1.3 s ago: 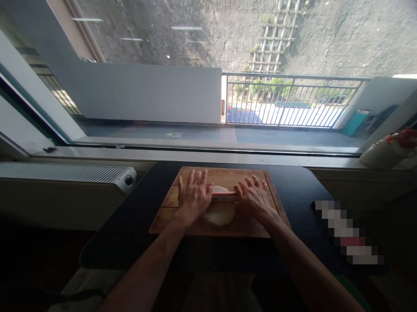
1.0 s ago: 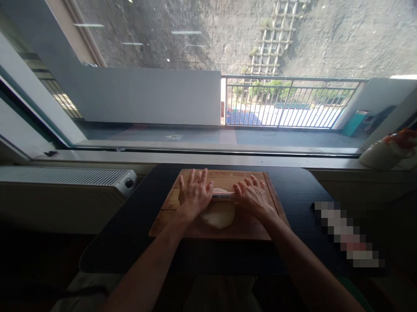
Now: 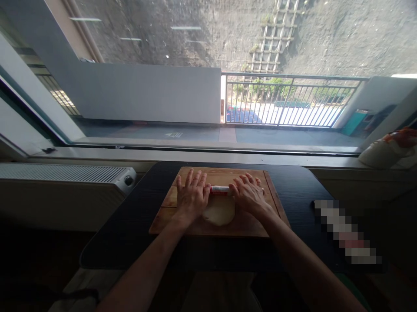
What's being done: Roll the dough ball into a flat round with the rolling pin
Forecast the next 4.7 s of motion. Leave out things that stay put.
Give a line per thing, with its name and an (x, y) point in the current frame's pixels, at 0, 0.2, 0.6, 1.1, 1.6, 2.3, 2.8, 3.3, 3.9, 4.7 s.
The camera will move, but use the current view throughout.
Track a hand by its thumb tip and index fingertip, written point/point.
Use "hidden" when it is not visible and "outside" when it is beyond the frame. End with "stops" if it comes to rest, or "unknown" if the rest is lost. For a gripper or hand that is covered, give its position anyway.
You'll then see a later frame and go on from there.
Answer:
wooden rolling pin: (221, 191) (220, 197) (221, 193) (221, 186) (222, 183) (244, 181) (243, 182) (231, 200) (231, 205) (232, 198)
round of white dough: (218, 207) (218, 207) (218, 207) (218, 207) (218, 207) (220, 207) (221, 203) (212, 207) (210, 209) (210, 209)
left hand: (209, 190)/(207, 178) (209, 190)/(208, 178) (210, 187)/(208, 177) (211, 178)/(210, 178) (207, 169)/(207, 171) (225, 196)/(220, 192) (213, 197)/(211, 188) (192, 214)/(195, 209) (194, 218)/(198, 213) (196, 218)/(199, 211)
right hand: (232, 189)/(234, 186) (232, 192)/(234, 185) (232, 188)/(234, 185) (230, 186)/(233, 182) (234, 175)/(236, 179) (249, 190)/(252, 187) (249, 190)/(252, 187) (246, 209)/(244, 203) (214, 188)/(217, 187) (215, 186)/(219, 189)

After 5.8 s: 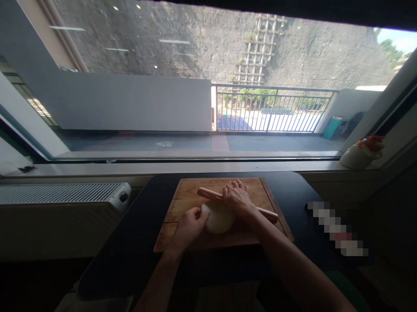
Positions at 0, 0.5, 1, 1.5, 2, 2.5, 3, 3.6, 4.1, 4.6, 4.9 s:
wooden rolling pin: (236, 204) (235, 206) (235, 196) (238, 193) (245, 192) (229, 209) (228, 215) (228, 205) (226, 211) (225, 201) (226, 201)
round of white dough: (219, 217) (215, 216) (216, 211) (219, 212) (222, 206) (216, 220) stops
left hand: (211, 211)/(208, 217) (208, 213)/(207, 217) (208, 211)/(207, 215) (211, 197)/(207, 199) (216, 199)/(208, 190) (207, 214)/(199, 220) (206, 218)/(200, 221) (205, 218)/(200, 223) (205, 219)/(201, 224) (205, 220)/(200, 224) (206, 218)/(201, 215)
right hand: (225, 191)/(225, 195) (224, 187)/(223, 188) (228, 182)/(228, 186) (234, 185)/(233, 189) (246, 195)/(247, 196) (228, 210)/(228, 212) (219, 201)/(221, 199) (222, 194)/(225, 194) (218, 195)/(221, 192) (220, 188)/(222, 192) (219, 187)/(221, 190)

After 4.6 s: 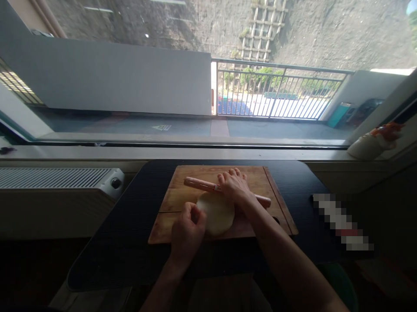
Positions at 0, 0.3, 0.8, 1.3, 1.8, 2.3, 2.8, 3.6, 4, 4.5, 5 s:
wooden rolling pin: (226, 192) (227, 192) (256, 186) (258, 189) (245, 208) (245, 207) (246, 207) (238, 205) (225, 206) (227, 209) (224, 204)
left hand: (204, 213)/(199, 216) (205, 211)/(200, 207) (213, 193)/(209, 195) (209, 197)/(200, 188) (198, 207)/(193, 208) (198, 209)/(194, 210) (198, 210)/(194, 211) (223, 199)/(224, 196) (202, 195)/(201, 191) (214, 193)/(208, 181) (215, 193)/(208, 181)
right hand: (220, 179)/(223, 182) (220, 177)/(221, 179) (246, 183)/(247, 183) (247, 186)/(248, 183) (221, 189)/(223, 190) (214, 186)/(216, 187) (213, 187)/(216, 186) (264, 216)/(259, 204) (244, 204)/(239, 201) (246, 203)/(242, 203) (247, 205)/(243, 196)

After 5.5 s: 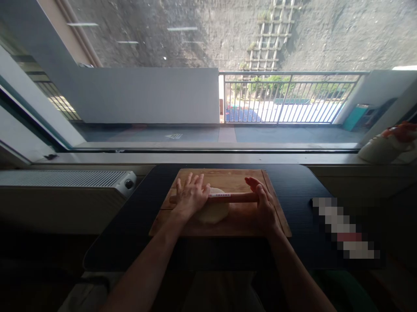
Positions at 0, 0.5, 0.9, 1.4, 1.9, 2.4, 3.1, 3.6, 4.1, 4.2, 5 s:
wooden rolling pin: (215, 198) (213, 199) (214, 200) (212, 205) (213, 198) (215, 193) (216, 194) (215, 193) (216, 191) (213, 192) (213, 188)
left hand: (207, 187)/(203, 177) (208, 188)/(203, 176) (209, 188)/(204, 176) (209, 191)/(205, 179) (211, 187)/(207, 181) (218, 182)/(213, 176) (220, 184)/(216, 179) (218, 183)/(214, 177) (206, 178)/(204, 176) (204, 180)/(202, 178) (205, 176)/(200, 177)
right hand: (261, 189)/(251, 180) (261, 180)/(252, 172) (252, 189)/(243, 186) (242, 199)/(238, 195) (241, 200)/(237, 194) (243, 194)/(241, 193) (243, 200)/(244, 191) (241, 191)/(241, 186) (240, 180)/(239, 184) (238, 179)/(238, 182) (231, 176)/(232, 179)

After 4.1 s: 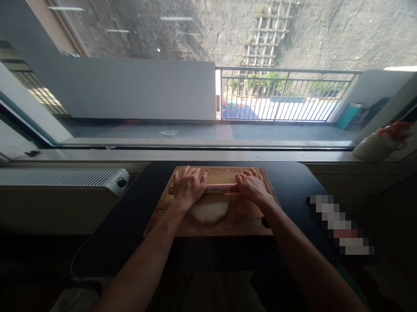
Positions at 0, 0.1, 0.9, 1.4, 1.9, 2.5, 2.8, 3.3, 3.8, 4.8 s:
wooden rolling pin: (214, 189) (211, 190) (211, 186) (211, 185) (210, 195) (210, 204) (210, 201) (212, 203) (212, 205) (225, 180)
left hand: (204, 176)/(201, 174) (201, 178)/(199, 176) (202, 174)/(198, 175) (202, 172)/(198, 174) (194, 197)/(195, 184) (196, 218)/(194, 195) (197, 215)/(194, 192) (205, 225)/(200, 195) (204, 220)/(200, 194) (183, 208)/(174, 190)
right hand: (238, 178)/(238, 182) (237, 177)/(237, 180) (230, 174)/(230, 177) (228, 173)/(230, 176) (233, 197)/(234, 184) (233, 210)/(235, 193) (232, 206)/(235, 190) (233, 210)/(234, 192) (233, 212)/(234, 194) (242, 186)/(235, 180)

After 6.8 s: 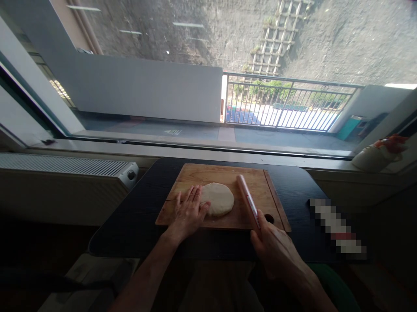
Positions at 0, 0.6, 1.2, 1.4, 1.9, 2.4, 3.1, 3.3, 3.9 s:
wooden rolling pin: (253, 211) (250, 210) (175, 207) (188, 211) (180, 209) (177, 206) (177, 217) (187, 219) (184, 212)
left hand: (208, 202)/(203, 187) (208, 202)/(202, 187) (183, 198)/(178, 189) (190, 203)/(185, 191) (191, 205)/(183, 191) (187, 202)/(184, 188) (190, 212)/(181, 200) (193, 212)/(186, 196) (192, 206)/(187, 191)
right hand: (251, 232)/(253, 211) (247, 229)/(250, 210) (231, 203)/(230, 188) (259, 194)/(257, 189) (257, 197)/(253, 195) (257, 197)/(253, 196) (257, 199)/(253, 198) stops

